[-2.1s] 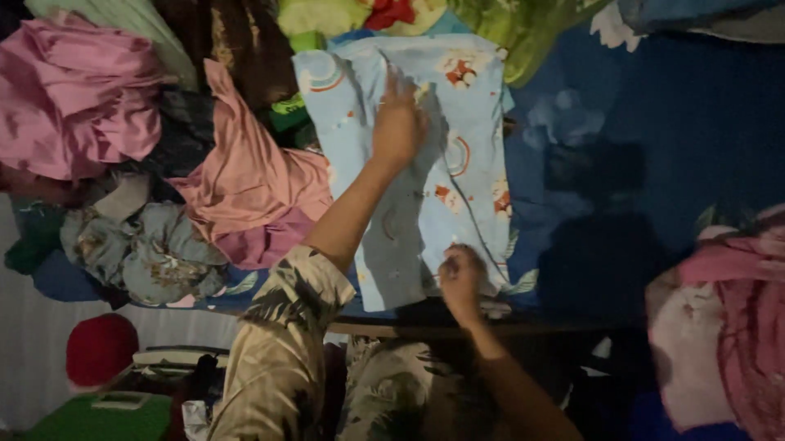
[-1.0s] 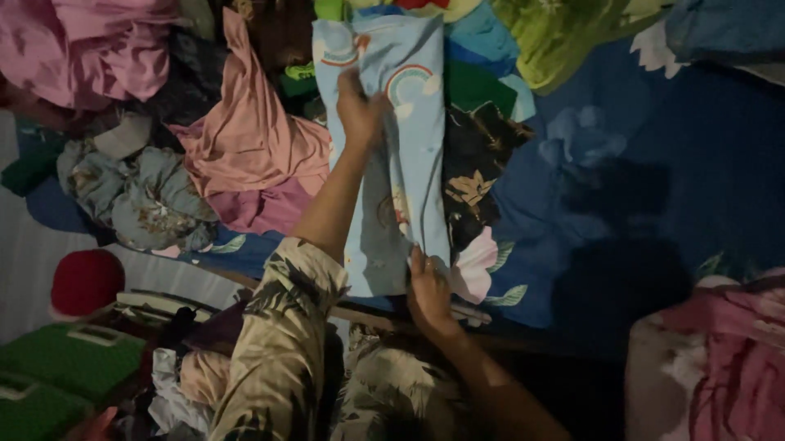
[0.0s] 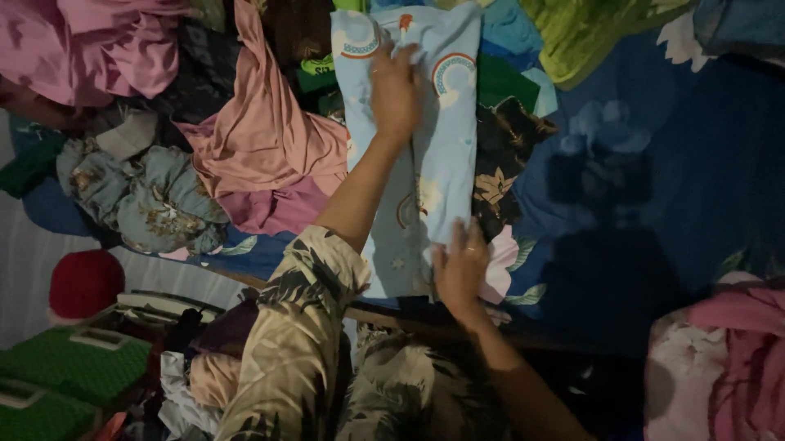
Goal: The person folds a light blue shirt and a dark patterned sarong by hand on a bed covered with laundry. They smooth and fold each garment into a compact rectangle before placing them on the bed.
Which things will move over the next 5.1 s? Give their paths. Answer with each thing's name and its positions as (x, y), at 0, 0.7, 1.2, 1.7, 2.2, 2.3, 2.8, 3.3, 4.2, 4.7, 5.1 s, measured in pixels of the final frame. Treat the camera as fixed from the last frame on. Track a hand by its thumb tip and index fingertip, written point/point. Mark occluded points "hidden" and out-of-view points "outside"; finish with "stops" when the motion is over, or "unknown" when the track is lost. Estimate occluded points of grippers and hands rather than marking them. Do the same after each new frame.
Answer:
light blue rainbow-print shirt: (415, 153) (409, 153) (412, 116) (414, 180) (411, 178) (412, 176) (420, 142) (409, 138) (416, 132) (418, 136) (420, 137)
left hand: (413, 65)/(407, 43) (358, 235)/(384, 222) (364, 193)/(366, 203) (371, 232)/(373, 232) (354, 219)/(371, 197) (357, 214)/(377, 195) (360, 147)/(374, 149) (349, 140)/(345, 140) (343, 104)/(345, 109) (363, 108)/(364, 129) (348, 102)/(355, 113)
right hand: (436, 248)/(458, 220) (460, 236)/(437, 215) (464, 178)/(460, 183) (459, 245)/(461, 244) (472, 230)/(450, 208) (469, 222)/(448, 203) (514, 137)/(477, 147) (509, 143)/(505, 166) (483, 126)/(491, 116) (477, 113)/(471, 117) (502, 109)/(500, 120)

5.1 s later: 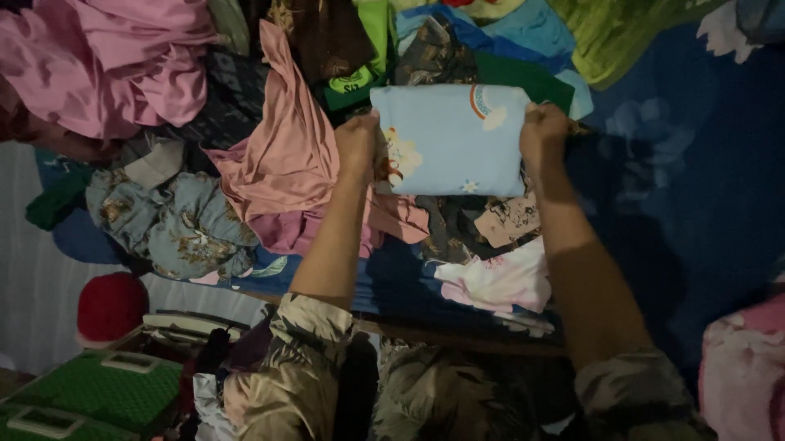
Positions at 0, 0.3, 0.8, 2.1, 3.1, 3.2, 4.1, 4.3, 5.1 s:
light blue rainbow-print shirt: (450, 140) (446, 132) (448, 134) (756, 108) (753, 114) stops
left hand: (374, 108)/(381, 118) (379, 101)/(378, 110) (414, 149)/(408, 150) (680, 110)/(675, 86) (597, 173)/(599, 136) (546, 224)/(535, 190) outside outside (343, 357)/(334, 339)
right hand: (530, 106)/(527, 116) (532, 93)/(532, 97) (479, 135)/(486, 130) outside (597, 186)/(634, 134) (552, 227)/(580, 167) outside outside (398, 370)/(373, 323)

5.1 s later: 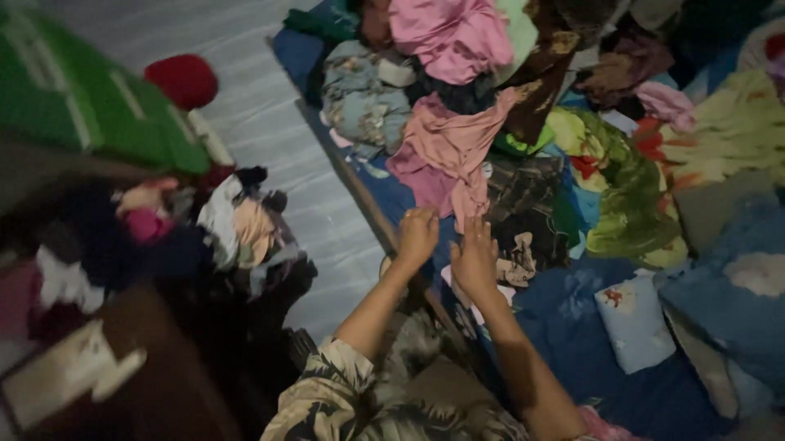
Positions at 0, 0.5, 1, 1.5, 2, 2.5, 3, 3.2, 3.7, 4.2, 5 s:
peach-pink garment: (456, 145) (456, 145) (467, 152) (245, 231) outside outside outside outside outside outside outside
left hand: (435, 219)/(436, 209) (442, 146)/(445, 130) (450, 153)/(456, 149) (179, 296)/(184, 280) outside outside unknown
right hand: (452, 247)/(469, 216) (428, 203)/(444, 172) (453, 183)/(482, 151) (281, 225)/(265, 209) outside outside outside outside outside outside outside

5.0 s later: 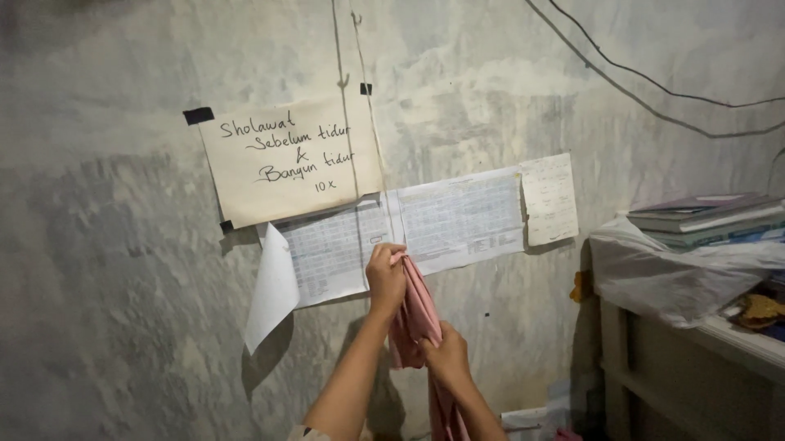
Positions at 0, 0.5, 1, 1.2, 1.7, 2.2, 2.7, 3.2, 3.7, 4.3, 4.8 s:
peach-pink garment: (417, 318) (435, 335) outside outside outside hidden hidden hidden hidden hidden hidden
thin pull cord: (378, 153) (345, 56) hidden hidden hidden hidden hidden hidden hidden hidden hidden
left hand: (398, 257)/(403, 251) (409, 274)/(411, 262) (538, 412)/(543, 397) outside outside unknown
right hand: (423, 339)/(426, 326) (439, 349)/(438, 334) outside outside unknown

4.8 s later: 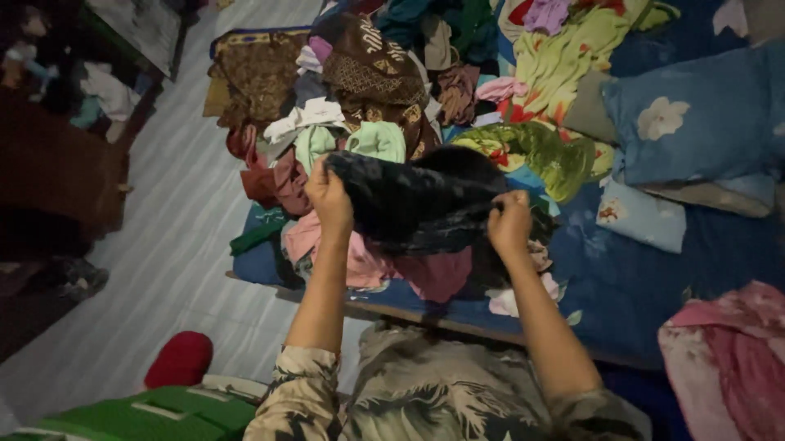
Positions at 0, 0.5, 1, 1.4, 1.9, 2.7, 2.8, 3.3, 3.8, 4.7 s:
dark patterned sarong: (417, 206) (391, 203) (422, 225) (432, 224) (394, 185) (424, 257) (423, 257) (419, 231) (389, 262) (409, 267)
left hand: (334, 165)/(341, 154) (418, 261)/(392, 204) (386, 213)/(397, 210) (370, 187)/(376, 165) (393, 196)/(387, 176) (396, 270)/(378, 206) (398, 270)/(373, 212) (361, 205)/(367, 199) (345, 179)/(353, 183) (366, 209)/(366, 217)
right hand: (496, 210)/(496, 201) (408, 212)/(405, 200) (464, 196)/(480, 161) (460, 159)/(468, 176) (392, 184)/(389, 176) (414, 163)/(408, 172) (421, 162)/(414, 170) (472, 144)/(461, 148) (422, 192)/(425, 182) (459, 171)/(452, 177)

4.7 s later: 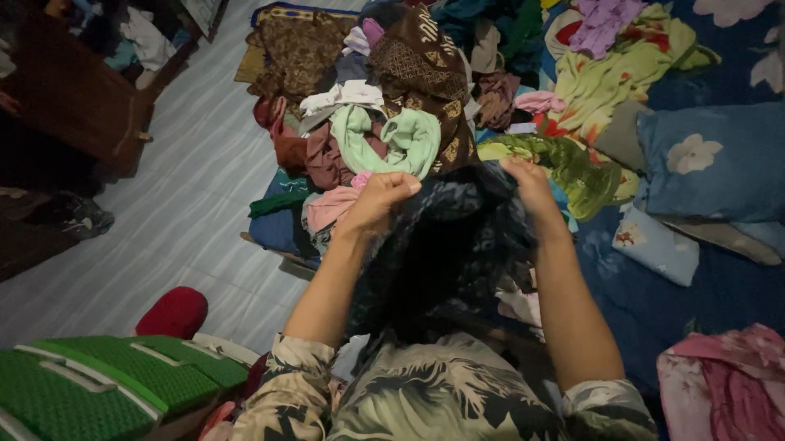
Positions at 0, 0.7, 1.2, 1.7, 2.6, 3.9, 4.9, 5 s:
dark patterned sarong: (442, 251) (434, 260) (441, 224) (439, 219) (502, 227) (463, 212) (402, 192) (419, 197)
left hand: (416, 184)/(414, 192) (449, 189)/(449, 191) (371, 165)/(382, 164) (366, 158)/(369, 161) (393, 172)/(395, 161) (483, 108)/(488, 87) (233, 96)/(249, 90) (277, 125)/(280, 121)
right hand: (506, 165)/(498, 170) (465, 200)/(470, 198) (549, 202)/(534, 192) (567, 203)/(573, 203) (648, 145)/(649, 148) (502, 148)/(508, 145) (556, 168)/(559, 152) (543, 145)/(545, 128)

